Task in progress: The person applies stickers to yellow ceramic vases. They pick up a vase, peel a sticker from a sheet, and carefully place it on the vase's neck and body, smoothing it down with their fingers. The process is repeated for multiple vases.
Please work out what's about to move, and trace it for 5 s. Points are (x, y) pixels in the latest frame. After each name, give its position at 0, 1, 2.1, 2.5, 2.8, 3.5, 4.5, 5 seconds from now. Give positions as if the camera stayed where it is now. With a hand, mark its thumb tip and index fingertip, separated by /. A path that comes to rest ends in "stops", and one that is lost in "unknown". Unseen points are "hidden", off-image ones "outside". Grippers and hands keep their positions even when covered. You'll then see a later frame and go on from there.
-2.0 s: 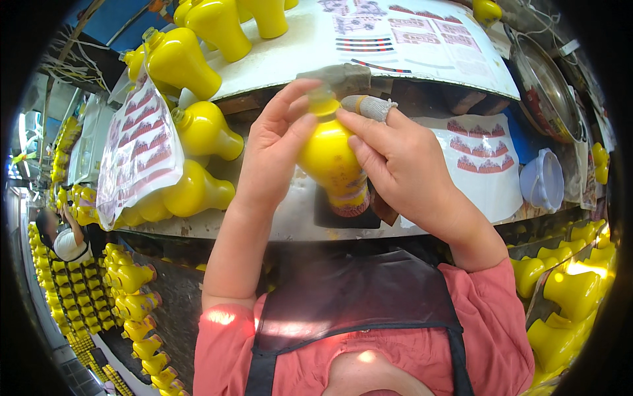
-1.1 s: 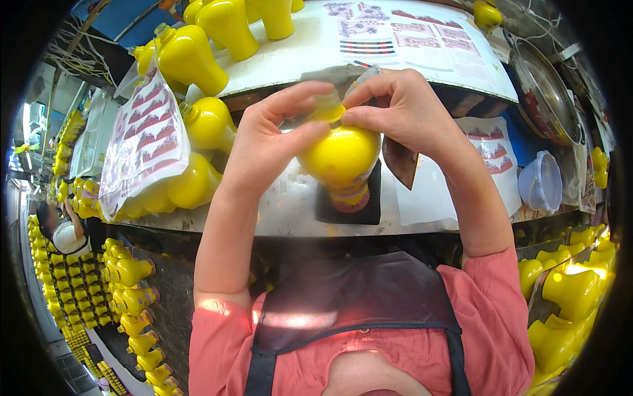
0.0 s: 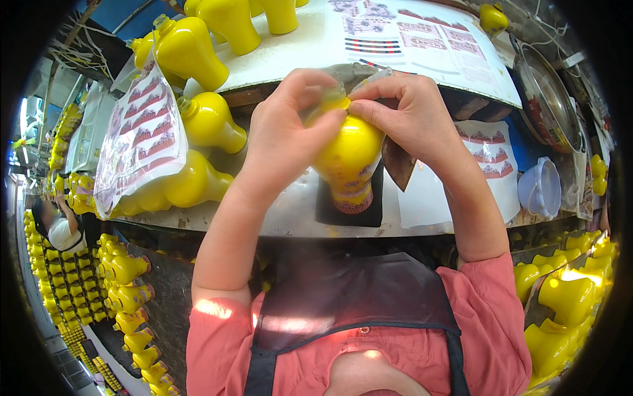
yellow vase with decals: (348, 155) (349, 156) (342, 164) (344, 172) (344, 179) (350, 182) stops
brown flat scraper: (399, 164) (400, 165) (383, 207) (390, 209) (388, 229) (400, 226) (402, 202) (404, 199)
left hand: (339, 113)/(329, 85) (347, 112)/(334, 86) (344, 101)/(338, 89) (342, 110)/(344, 99) (325, 102)/(345, 103) (338, 128)/(348, 107) (351, 145)/(354, 107) (348, 145)/(354, 109)
right hand: (358, 108)/(356, 101) (358, 108)/(355, 101) (364, 161)/(346, 142) (379, 148)/(368, 129) (370, 168)/(360, 149) (384, 156)/(377, 131) (362, 136)/(369, 118) (366, 137)/(372, 117)

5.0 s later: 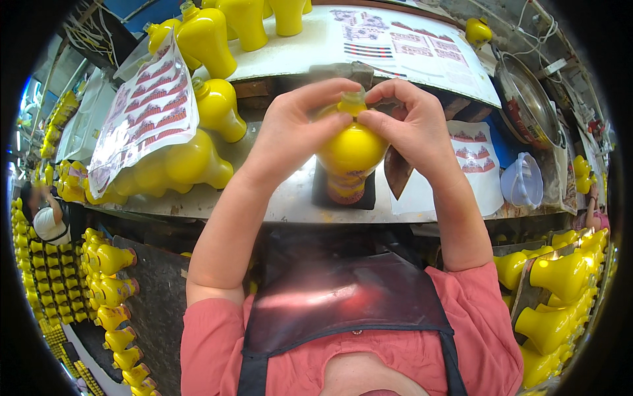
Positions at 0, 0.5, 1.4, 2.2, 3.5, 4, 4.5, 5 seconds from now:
brown flat scraper: (398, 172) (399, 170) (399, 172) (420, 130) (395, 193) (396, 190) (388, 206) (381, 217)
left hand: (350, 121)/(356, 92) (350, 121)/(355, 90) (347, 117)/(339, 65) (342, 101)/(346, 73) (343, 99)/(357, 83) (362, 93)/(353, 89) (354, 117)/(344, 101) (351, 121)/(342, 109)
right hand: (364, 117)/(369, 103) (363, 113)/(364, 104) (364, 116)/(366, 102) (426, 83)/(403, 92) (395, 134)/(375, 114) (395, 137)/(378, 115) (386, 150)/(373, 127) (376, 160)/(363, 139)

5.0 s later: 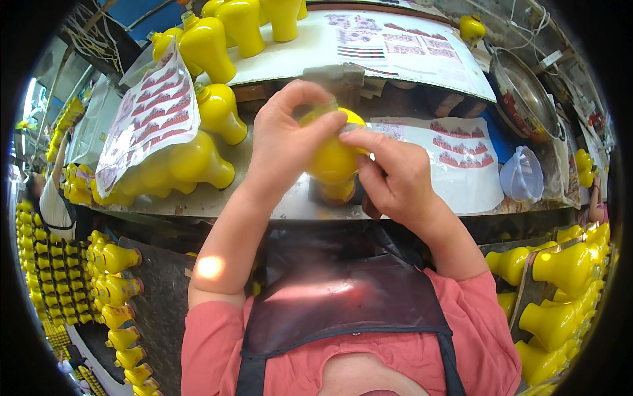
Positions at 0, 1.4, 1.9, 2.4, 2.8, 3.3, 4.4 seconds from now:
yellow vase with decals: (335, 155) (341, 156) (337, 154) (338, 142) stops
left hand: (339, 116)/(330, 106) (344, 124)/(336, 115) (337, 121)/(330, 109) (342, 116)/(333, 107) (342, 117)/(331, 106) (337, 118)/(330, 106) (336, 101)/(329, 93)
right hand: (364, 153)/(350, 132) (374, 149)/(366, 127) (361, 170)/(346, 150) (362, 148)/(351, 128) (358, 152)/(345, 134) (361, 155)/(346, 138) (357, 136)/(339, 120)

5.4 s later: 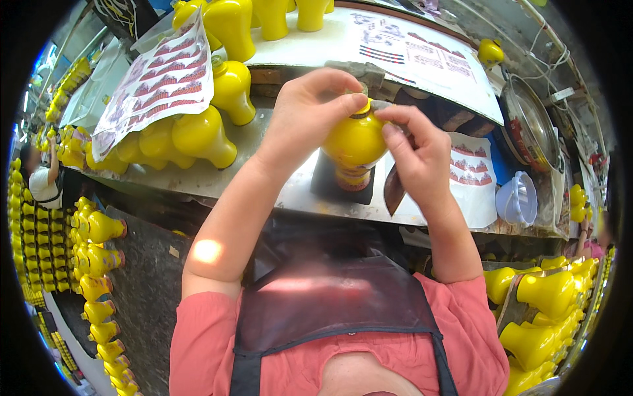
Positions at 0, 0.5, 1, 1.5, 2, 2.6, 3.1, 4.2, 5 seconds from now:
yellow vase with decals: (355, 143) (356, 143) (371, 169) (160, 250) (106, 297) (107, 288) (106, 286) hidden hidden
plain yellow vase: hidden hidden (103, 161) (103, 161) (103, 161) (103, 161) (103, 161) (112, 157) (143, 164)
brown flat scraper: (394, 191) (397, 188) (442, 162) (393, 141) (377, 110) hidden hidden (428, 186) (407, 192)
left hand: (362, 101)/(359, 93) (353, 88)/(355, 95) (377, 144)/(370, 137) (141, 245)/(136, 248) (92, 297)/(94, 303) (93, 286)/(94, 291) (90, 283)/(91, 286) (93, 141)/(89, 139) (104, 135)/(90, 119)
right hand: (388, 128)/(380, 115) (389, 124)/(381, 115) (403, 116)/(378, 100) (338, 98)/(327, 106) (333, 78)/(331, 86) (347, 77)/(347, 82) (329, 80)/(329, 84) (408, 149)/(402, 155) (374, 148)/(370, 149)

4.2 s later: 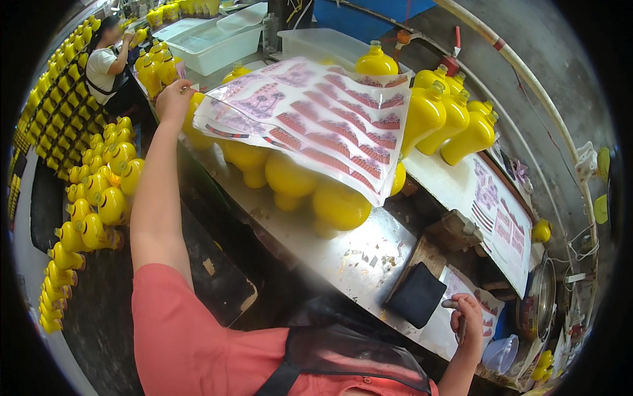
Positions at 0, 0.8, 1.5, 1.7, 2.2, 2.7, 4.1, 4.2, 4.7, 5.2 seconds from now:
plain yellow vase: (197, 121) (332, 233) (429, 263) (427, 263) (425, 262) (428, 261) (424, 251) stops
brown flat scraper: (460, 329) (448, 329) (432, 307) (429, 309) (426, 312) (426, 313) (422, 334) (418, 342) (440, 346) hidden
purple floral sticker: hidden hidden (458, 283) (458, 283) hidden hidden (450, 286) (449, 290) (445, 304) (445, 304)
left hand: (191, 89)/(188, 84) (359, 199)/(373, 172) (452, 246)/(461, 227) (447, 250)/(450, 221) (433, 268)/(431, 230) (440, 272)/(431, 235) (428, 281)/(428, 239) (428, 281)/(430, 240) (428, 279)/(429, 242) (423, 278)/(425, 243)
right hand: (462, 297)/(454, 299) (446, 290)/(441, 287) (445, 272)/(437, 262) (443, 272)/(439, 260) (433, 284)/(457, 264) (438, 287)/(463, 267) (440, 311)/(445, 301) (435, 318)/(438, 308) (460, 328)/(464, 318) (452, 349)/(458, 336)

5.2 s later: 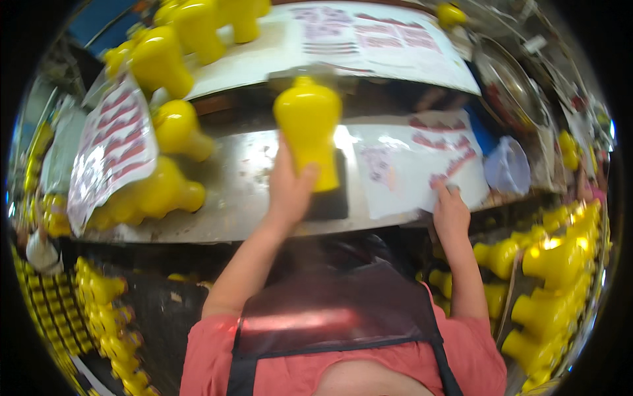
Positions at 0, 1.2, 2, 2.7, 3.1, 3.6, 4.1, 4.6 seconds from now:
brown flat scraper: hidden (458, 193) (458, 212) (455, 219) (439, 239) (444, 231) (450, 227) (447, 226)
red curved patterned sticker: (454, 166) (447, 173) (447, 177) (447, 177) (444, 184) stops
left hand: (309, 165)/(284, 131) (306, 161)/(279, 128) (304, 162)/(279, 128) (301, 163)/(278, 128) (301, 163)/(278, 130) (305, 165)/(276, 129) (314, 183)/(284, 142) (320, 184)/(287, 144)
right hand: (440, 199)/(436, 181) (469, 166)/(467, 160) (468, 185)/(467, 179) (467, 192)/(465, 180) (455, 210)/(455, 202) (451, 200)/(454, 220) (453, 198)/(453, 215) (454, 195)/(451, 213)

